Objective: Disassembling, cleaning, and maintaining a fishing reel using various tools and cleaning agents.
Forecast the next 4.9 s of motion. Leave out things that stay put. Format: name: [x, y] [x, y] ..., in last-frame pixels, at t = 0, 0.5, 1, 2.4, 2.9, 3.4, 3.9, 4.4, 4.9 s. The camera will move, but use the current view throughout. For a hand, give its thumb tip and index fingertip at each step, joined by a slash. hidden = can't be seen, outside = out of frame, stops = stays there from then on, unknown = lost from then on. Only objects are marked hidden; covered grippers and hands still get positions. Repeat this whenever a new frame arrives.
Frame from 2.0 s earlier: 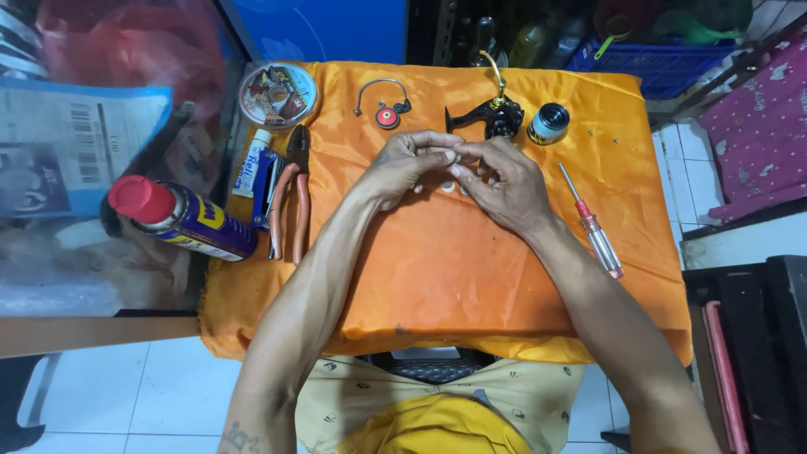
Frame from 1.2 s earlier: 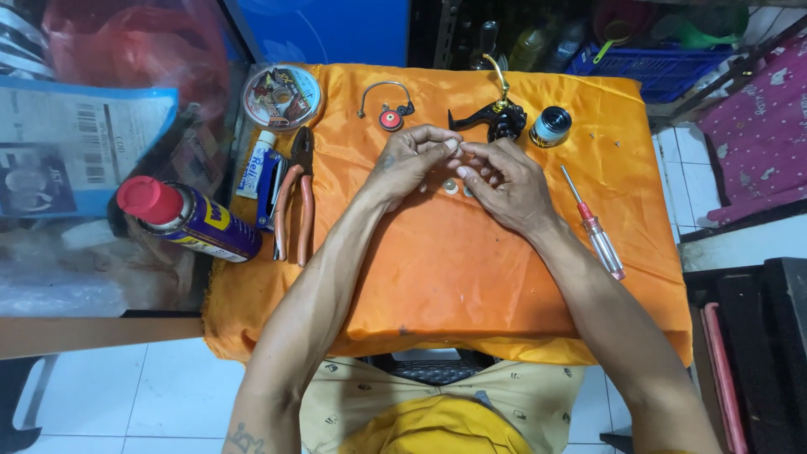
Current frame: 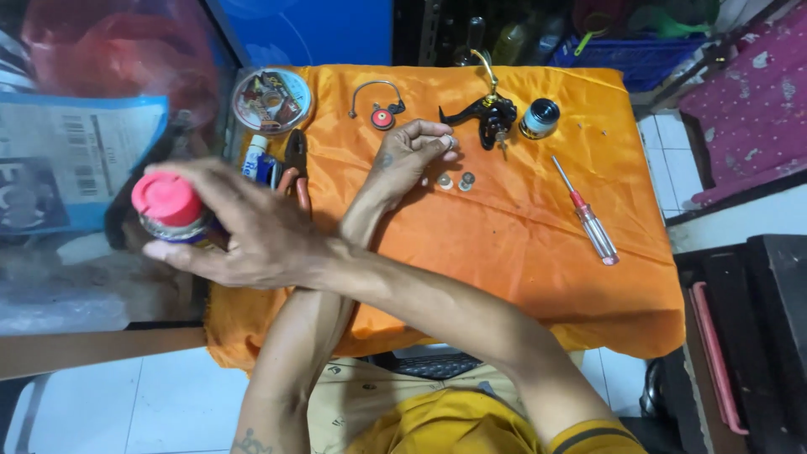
WD-40 spray can: [202, 228] [426, 188] [291, 184] [218, 254] [218, 254] [218, 254] [492, 156] [541, 205] [531, 190]
red spray can cap: [166, 198] [435, 121] [286, 107] [219, 73] [263, 95] stops
small metal reel bearing: [449, 141] [449, 142] [449, 142] [449, 142] [448, 141] [444, 137] [460, 148] [478, 159] [469, 154]
left hand: [450, 140]/[451, 133] [400, 93]/[433, 86] [437, 129]/[448, 133] [449, 141]/[450, 133] [446, 139]/[445, 131] [446, 139]/[443, 130] [443, 180]/[424, 126] [472, 161]/[472, 143] [466, 155]/[472, 144]
right hand: [163, 254]/[166, 171] [416, 144]/[408, 102] [264, 149]/[254, 108] [203, 101]/[221, 39] [261, 118]/[257, 81] [209, 291]/[189, 180] [465, 186]/[518, 61] [536, 215]/[515, 142] [500, 200]/[498, 130]

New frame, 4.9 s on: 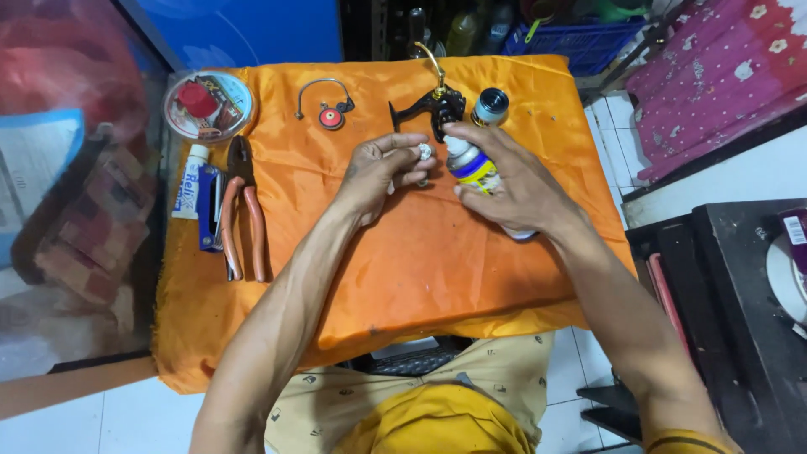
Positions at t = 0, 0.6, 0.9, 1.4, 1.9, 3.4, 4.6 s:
WD-40 spray can: [487, 184] [466, 176] [467, 175] [470, 167] [488, 168] [501, 174] [256, 167]
right hand: [458, 197]/[449, 126] [450, 192]/[427, 136] [451, 191]/[427, 136] [455, 183]/[433, 124] [462, 179]/[451, 110] [473, 171]/[479, 108] [217, 184]/[233, 58]

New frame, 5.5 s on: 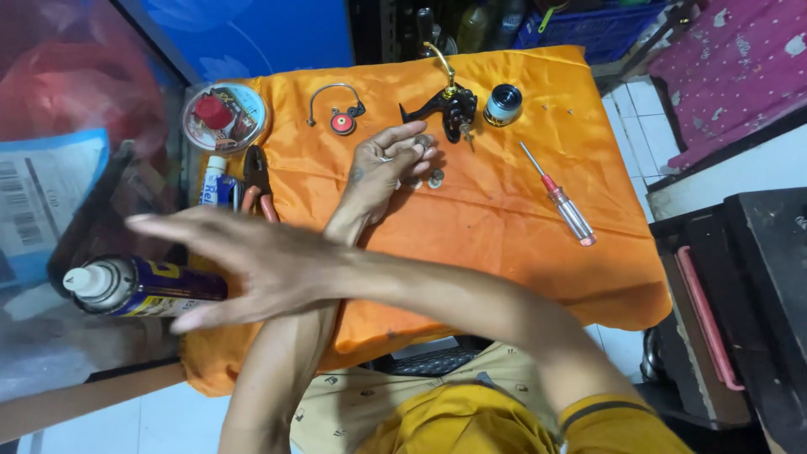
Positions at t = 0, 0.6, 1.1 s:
screwdriver with clear red handle: [557, 194] [562, 191] [482, 171]
right hand: [197, 324]/[148, 223] [535, 171]/[539, 159] [483, 136]/[472, 117]

